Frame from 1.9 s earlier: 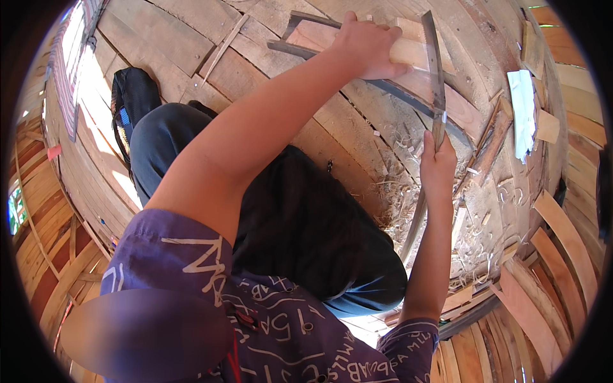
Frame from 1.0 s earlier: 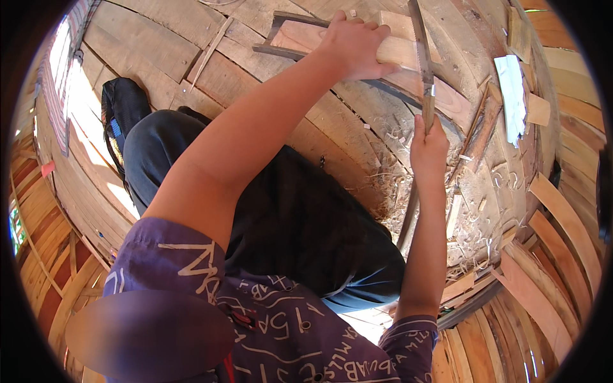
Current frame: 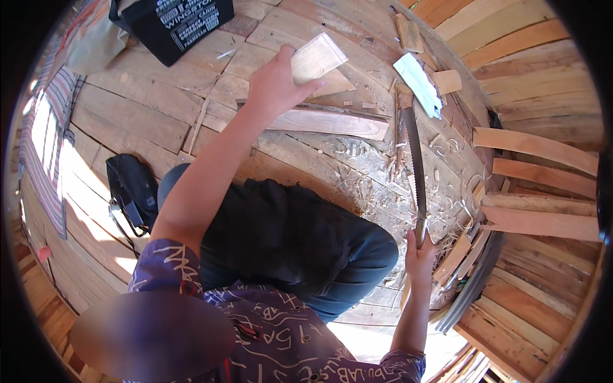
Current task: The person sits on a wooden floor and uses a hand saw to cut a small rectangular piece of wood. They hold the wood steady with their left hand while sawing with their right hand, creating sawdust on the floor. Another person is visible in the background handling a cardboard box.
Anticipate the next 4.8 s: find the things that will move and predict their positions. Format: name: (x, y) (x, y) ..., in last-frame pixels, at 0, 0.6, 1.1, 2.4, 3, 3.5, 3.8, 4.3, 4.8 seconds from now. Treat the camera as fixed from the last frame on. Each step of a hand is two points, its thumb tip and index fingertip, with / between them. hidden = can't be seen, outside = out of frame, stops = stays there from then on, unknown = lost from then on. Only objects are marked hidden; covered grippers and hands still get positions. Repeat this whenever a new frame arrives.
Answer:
long-handled hand saw: (421, 211) (376, 209) (374, 208) (372, 209) (371, 207) stops
small rectangular wood piece: (308, 63) (285, 96) (297, 112) (312, 117) (315, 122) (302, 127) (304, 131) (306, 126) (310, 122)
left hand: (319, 83)/(292, 59) (303, 113)/(283, 90) (309, 124)/(307, 111) (321, 140)/(302, 113) (318, 137)/(311, 114) (315, 129)/(321, 125) (316, 133)/(322, 129) (315, 131)/(316, 121) (301, 132)/(300, 114)
right hand: (409, 232)/(410, 235) (383, 234)/(388, 236) (381, 233)/(387, 234) stops

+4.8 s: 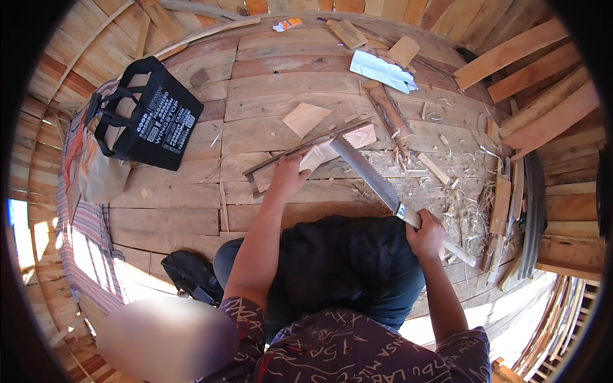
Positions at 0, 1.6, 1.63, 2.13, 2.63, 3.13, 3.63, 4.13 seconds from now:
long-handled hand saw: (393, 202) (338, 150) (339, 150) (336, 147) (336, 147) (337, 146) (333, 143) (340, 147)
small rectangular wood piece: (311, 160) (295, 144) stops
left hand: (309, 172)/(300, 157) (306, 147)/(286, 138) (306, 148)/(286, 139) (303, 145)/(283, 136) stops
right hand: (411, 221)/(418, 220) (351, 166)/(356, 167) (350, 166)/(355, 167) (347, 163)/(353, 166) (348, 163)/(354, 166) (348, 162)/(353, 164) (343, 160)/(350, 162) (351, 162)/(356, 163)

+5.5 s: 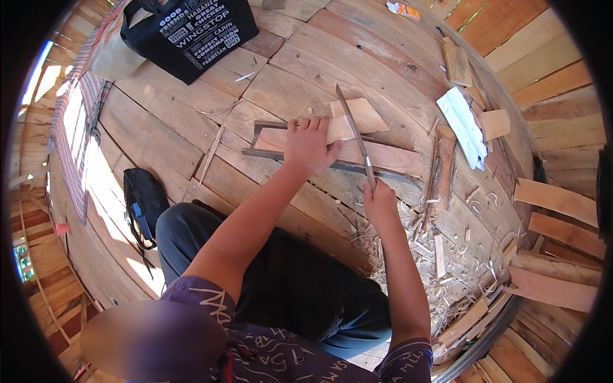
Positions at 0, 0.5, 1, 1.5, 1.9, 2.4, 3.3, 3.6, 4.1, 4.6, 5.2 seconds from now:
long-handled hand saw: (366, 156) (379, 188) (369, 161) (376, 182) (381, 187) (373, 167) (381, 191) (374, 164) (373, 164) (376, 177) (372, 172)
right hand: (365, 181)/(369, 188) (378, 213)/(383, 215) (367, 188)/(371, 193) (374, 205)/(377, 211) (379, 209)/(382, 216) (373, 192)/(378, 201) (379, 217)/(383, 223) (372, 191)/(376, 197) (371, 189)/(375, 196) (374, 200)/(378, 209) (371, 196)/(374, 205)

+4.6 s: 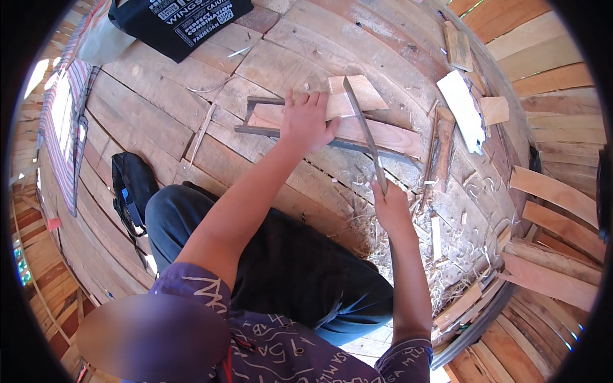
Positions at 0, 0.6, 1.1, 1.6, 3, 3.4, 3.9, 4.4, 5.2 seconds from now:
long-handled hand saw: (376, 158) (372, 152) (371, 155) (378, 179) (376, 141) (380, 160) (381, 168) (380, 174) (374, 150)
right hand: (374, 182)/(378, 191) (371, 177)/(373, 186) (371, 181)/(374, 190) (375, 199)/(378, 207) (373, 168)/(376, 174) (377, 186)/(381, 193) (377, 194)/(381, 200) (380, 200)/(383, 205) (371, 176)/(375, 183)

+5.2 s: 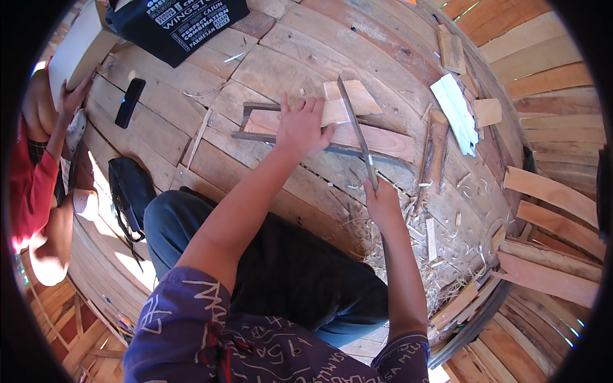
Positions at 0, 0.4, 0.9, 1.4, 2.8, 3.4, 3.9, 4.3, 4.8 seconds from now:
long-handled hand saw: (367, 153) (374, 180) (368, 154) (363, 144) (376, 185) (376, 178) (376, 181) (366, 151) (364, 142)
right hand: (364, 179)/(368, 186) (372, 205)/(376, 212) (366, 180)/(370, 189) (361, 170)/(366, 177) (372, 206)/(377, 214) (372, 200)/(374, 208) (372, 199)/(376, 210) (364, 178)/(370, 189) (362, 168)/(367, 179)

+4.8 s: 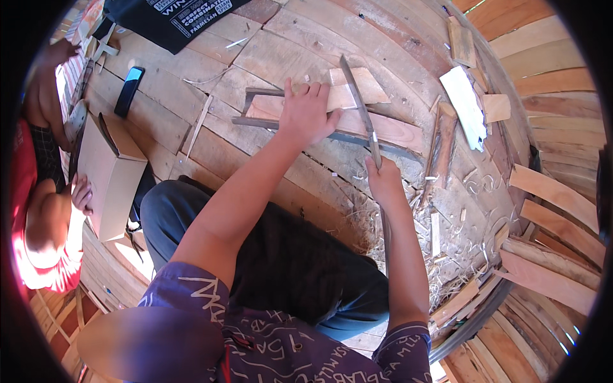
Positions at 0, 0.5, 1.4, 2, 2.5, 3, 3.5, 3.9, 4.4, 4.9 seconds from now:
long-handled hand saw: (371, 132) (373, 147) (383, 173) (381, 173) (377, 158) (371, 138) (379, 152) (381, 162) (386, 148) (429, 154)
small rectangular wood piece: (329, 98) (329, 100) (328, 99) (326, 98) (326, 98) (331, 101) (331, 98) (334, 98) (305, 63) (323, 89)
left hand: (338, 111)/(325, 88) (336, 112)/(325, 88) (335, 111)/(324, 87) (333, 110)/(322, 85) (336, 111)/(324, 86) (339, 113)/(327, 89) (340, 112)/(325, 87) (343, 112)/(329, 88) (317, 74)/(291, 58) (322, 110)/(311, 70)
right hand: (368, 159)/(373, 170) (370, 173)/(372, 178) (377, 194)/(379, 198) (375, 192)/(379, 200) (373, 182)/(376, 190) (369, 162)/(371, 169) (374, 178)/(377, 185) (380, 189)/(384, 197) (388, 181)/(394, 191) (414, 169)/(410, 187)

